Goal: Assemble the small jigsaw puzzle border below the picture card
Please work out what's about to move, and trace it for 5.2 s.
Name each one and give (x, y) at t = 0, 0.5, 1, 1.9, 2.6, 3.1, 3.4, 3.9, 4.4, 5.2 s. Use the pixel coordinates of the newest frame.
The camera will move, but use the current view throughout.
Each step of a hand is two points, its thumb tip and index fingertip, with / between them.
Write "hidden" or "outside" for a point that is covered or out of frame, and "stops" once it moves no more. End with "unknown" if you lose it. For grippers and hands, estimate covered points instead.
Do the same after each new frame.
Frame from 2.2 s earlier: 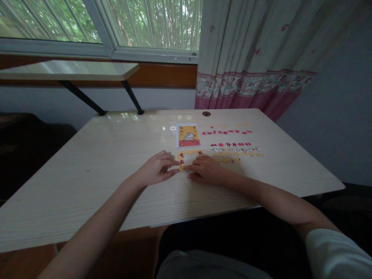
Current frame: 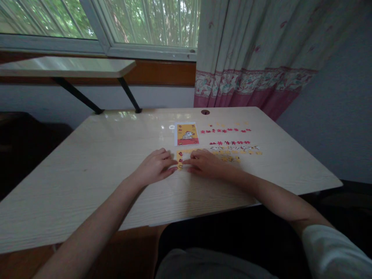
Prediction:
left hand: (175, 169)/(177, 166) (175, 167)/(177, 166) (175, 166)/(177, 165) (178, 162)/(180, 153) (178, 161)/(180, 151) (178, 161)/(180, 152) (178, 161)/(179, 151) (178, 161)/(179, 151) stops
right hand: (188, 170)/(183, 164) (187, 169)/(183, 164) (189, 169)/(182, 165) (202, 159)/(198, 150) (202, 156)/(198, 148) (202, 156)/(199, 149) (202, 156)/(199, 149) (202, 156)/(199, 149) (202, 156)/(199, 149) (207, 147)/(209, 147)

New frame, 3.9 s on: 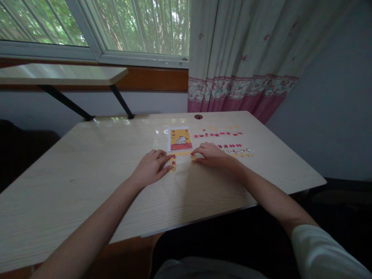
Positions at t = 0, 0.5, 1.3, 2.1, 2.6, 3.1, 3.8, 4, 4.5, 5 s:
yellow puzzle piece with red mark: (204, 130) (204, 130) (204, 130) (204, 130) (204, 130) (204, 129) (198, 136) (197, 155) (197, 173) (194, 174)
left hand: (172, 166)/(173, 157) (170, 165)/(172, 156) (169, 166)/(171, 158) (169, 167)/(171, 162) (168, 167)/(171, 160) (168, 166)/(172, 162) (169, 166)/(173, 162) (172, 169)/(176, 164) (185, 182)/(189, 180) (186, 183)/(190, 181)
right hand: (196, 161)/(193, 153) (196, 161)/(193, 154) (201, 151)/(203, 151) (209, 143)/(210, 145) (206, 129)/(205, 129) (204, 130)/(203, 132) (201, 138)/(199, 138) (201, 158)/(197, 156) (198, 178)/(200, 173) (199, 174)/(198, 174)

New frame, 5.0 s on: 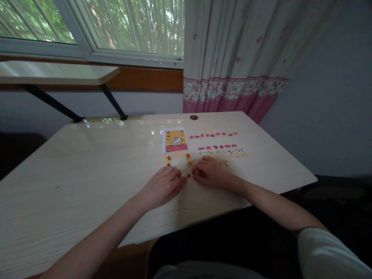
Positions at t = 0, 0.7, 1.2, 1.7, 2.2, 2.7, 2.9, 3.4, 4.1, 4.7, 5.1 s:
yellow puzzle edge piece: hidden hidden hidden hidden hidden (212, 129) (212, 129) (212, 130) (211, 129) (192, 155) (186, 161)
left hand: (181, 185)/(185, 183) (181, 184)/(186, 178) (182, 184)/(186, 179) (182, 184)/(186, 179) (181, 183)/(185, 180) (181, 184)/(184, 181) (181, 183)/(184, 181) (182, 183)/(184, 180) (182, 183)/(184, 181) (180, 168)/(183, 170) (184, 162)/(185, 164)
right hand: (194, 176)/(194, 175) (194, 176)/(194, 175) (194, 175)/(195, 175) (194, 175)/(195, 175) (203, 155)/(203, 155) (213, 133)/(211, 129) (214, 132)/(213, 130) (212, 134)/(213, 132) (212, 134)/(211, 132) (193, 156)/(194, 152) (188, 160)/(187, 154)

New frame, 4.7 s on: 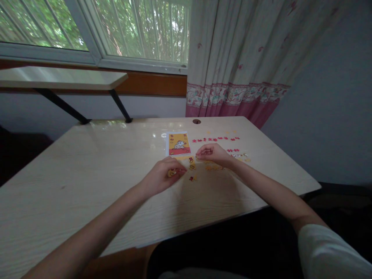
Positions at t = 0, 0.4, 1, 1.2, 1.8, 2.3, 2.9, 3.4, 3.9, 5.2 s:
yellow puzzle edge piece: (196, 158) (190, 164) (191, 165) (195, 166) (194, 170) (194, 171) (195, 172) (194, 171) (194, 172) hidden
left hand: (184, 171)/(187, 173) (188, 166)/(188, 168) (188, 165)/(187, 168) (186, 174)/(186, 178) (191, 195)/(192, 184) (192, 195)/(192, 184) (193, 192)/(192, 181) (193, 192)/(192, 180) (193, 192)/(192, 180) (169, 171)/(173, 160)
right hand: (197, 159)/(197, 156) (192, 163)/(191, 158) (191, 167)/(192, 163) (194, 167)/(196, 165) (196, 173)/(195, 172) (194, 174)/(193, 171) (197, 172)/(195, 172) (197, 171)/(197, 171) (197, 173)/(195, 174) (196, 172)/(192, 160)

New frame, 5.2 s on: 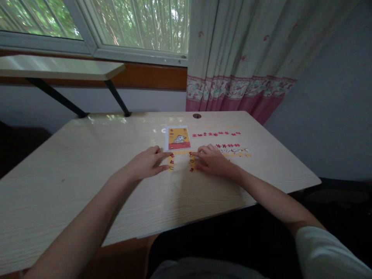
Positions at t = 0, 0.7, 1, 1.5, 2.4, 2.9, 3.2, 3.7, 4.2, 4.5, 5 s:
yellow puzzle edge piece: hidden hidden hidden hidden (208, 129) (208, 129) (206, 129) (185, 159) (182, 159) (181, 160) (173, 172)
left hand: (168, 166)/(172, 154) (169, 165)/(170, 154) (169, 165)/(170, 154) (169, 163)/(170, 152) (166, 158)/(166, 151) (166, 158)/(167, 151) (167, 158)/(168, 151) (181, 162)/(182, 164) (177, 160)/(176, 163) (178, 161)/(176, 165) (167, 165)/(171, 156)
right hand: (196, 166)/(192, 155) (195, 166)/(191, 153) (195, 166)/(191, 153) (198, 159)/(195, 149) (208, 130)/(210, 131) (208, 132)/(209, 131) (208, 131)/(205, 129) (184, 160)/(188, 157) (186, 161)/(185, 155) (184, 162)/(183, 159) (176, 172)/(176, 170)

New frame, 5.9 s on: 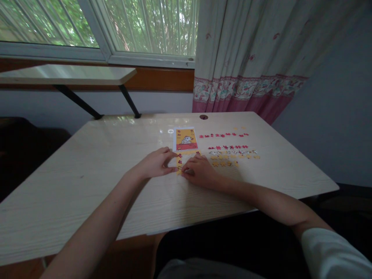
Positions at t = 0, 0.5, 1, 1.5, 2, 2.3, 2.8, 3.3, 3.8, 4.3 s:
left hand: (177, 169)/(179, 158) (177, 169)/(178, 157) (177, 167)/(178, 154) (178, 168)/(179, 154) (176, 163)/(176, 152) (174, 159)/(174, 152) stops
right hand: (183, 174)/(183, 173) (183, 175)/(183, 175) (202, 161)/(199, 151) (200, 164)/(197, 152) (223, 137)/(223, 138) (239, 129)/(239, 129) (235, 131)/(236, 129) (235, 131)/(237, 132) (234, 132)/(234, 129) (231, 130)/(231, 128)

